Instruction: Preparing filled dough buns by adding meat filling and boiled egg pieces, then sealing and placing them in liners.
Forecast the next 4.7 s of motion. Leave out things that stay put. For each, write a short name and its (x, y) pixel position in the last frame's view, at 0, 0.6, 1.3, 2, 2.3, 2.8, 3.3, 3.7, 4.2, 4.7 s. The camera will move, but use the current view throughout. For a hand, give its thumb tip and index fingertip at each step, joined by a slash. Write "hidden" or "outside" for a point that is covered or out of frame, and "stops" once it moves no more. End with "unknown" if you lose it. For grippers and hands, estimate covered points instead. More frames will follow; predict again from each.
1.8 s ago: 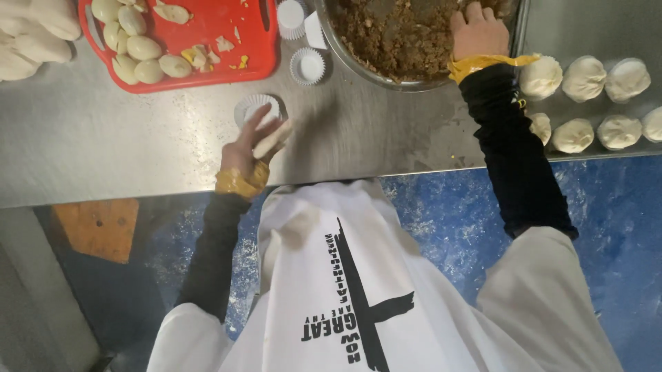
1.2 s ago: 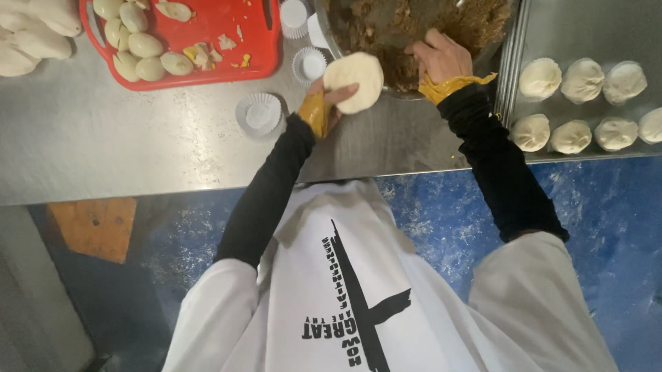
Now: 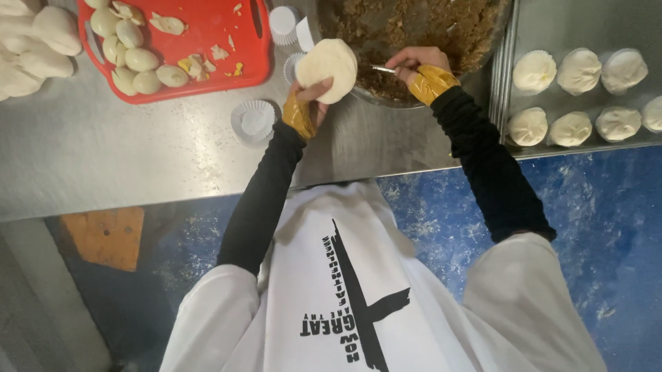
round dough wrapper: (327, 70) (340, 60) (350, 58) (333, 67) (331, 68) (329, 69) (362, 49) (365, 45) (357, 50) (352, 61)
metal spoon: (383, 69) (409, 37) (406, 51) (403, 52) (401, 52) (400, 53) (401, 40) (393, 62) (416, 48) (438, 50)
left hand: (324, 82)/(324, 64) (320, 47)/(332, 47) (328, 45)/(346, 39) (320, 67)/(328, 57) (318, 68)/(326, 56) (319, 64)/(327, 54) (345, 28)/(360, 29) (355, 33)/(362, 20) (350, 48)/(355, 25) (348, 60)/(350, 36)
right hand: (398, 71)/(390, 64) (429, 45)/(423, 37) (431, 62)/(429, 56) (436, 34)/(431, 16) (417, 64)/(407, 43) (421, 52)/(412, 47) (425, 55)/(424, 48) (410, 90)/(408, 73) (446, 73)/(440, 62) (447, 76)/(451, 66)

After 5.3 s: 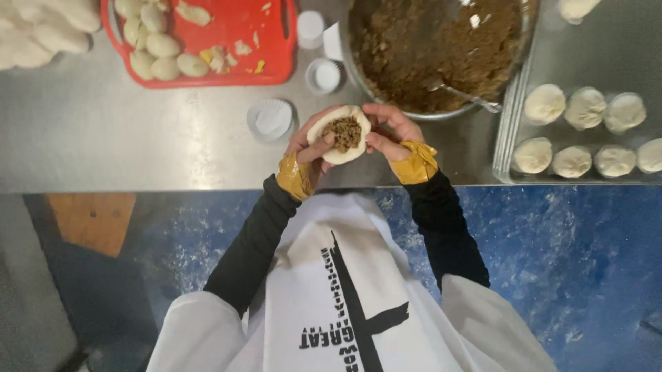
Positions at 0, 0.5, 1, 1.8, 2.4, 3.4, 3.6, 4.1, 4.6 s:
round dough wrapper: (340, 133) (252, 151) (159, 163) (160, 135) (180, 131) (179, 130) (170, 131) (192, 127) (195, 129)
boiled egg piece with yolk: (211, 57) (211, 57) (211, 57) (163, 91) (164, 128) (167, 129) (172, 126) (185, 128) (203, 126)
left hand: (328, 138)/(337, 110) (249, 154)/(247, 130) (148, 162)/(164, 146) (127, 125)/(158, 115) (166, 127)/(186, 111) (160, 123)/(183, 102) (171, 133)/(186, 106) (166, 132)/(180, 102) (195, 132)/(197, 105)
right hand: (369, 137)/(366, 109) (274, 143)/(271, 131) (210, 41)/(200, 19) (158, 100)/(147, 75) (161, 126)/(150, 118) (169, 131)/(153, 113) (175, 130)/(165, 119) (226, 127)/(222, 105) (213, 127)/(212, 114)

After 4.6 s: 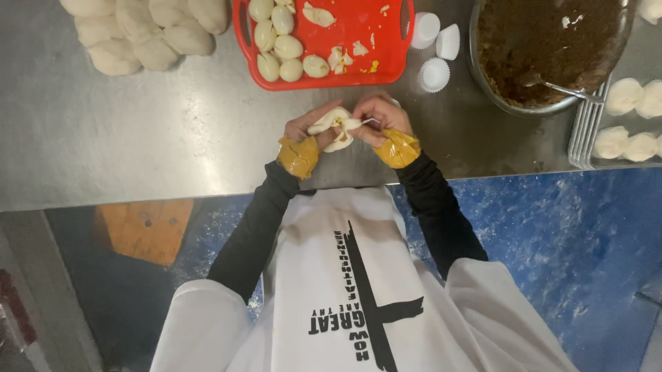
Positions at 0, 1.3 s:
round dough wrapper: (334, 127) (333, 113)
left hand: (337, 129)/(337, 103) (338, 119)/(333, 89)

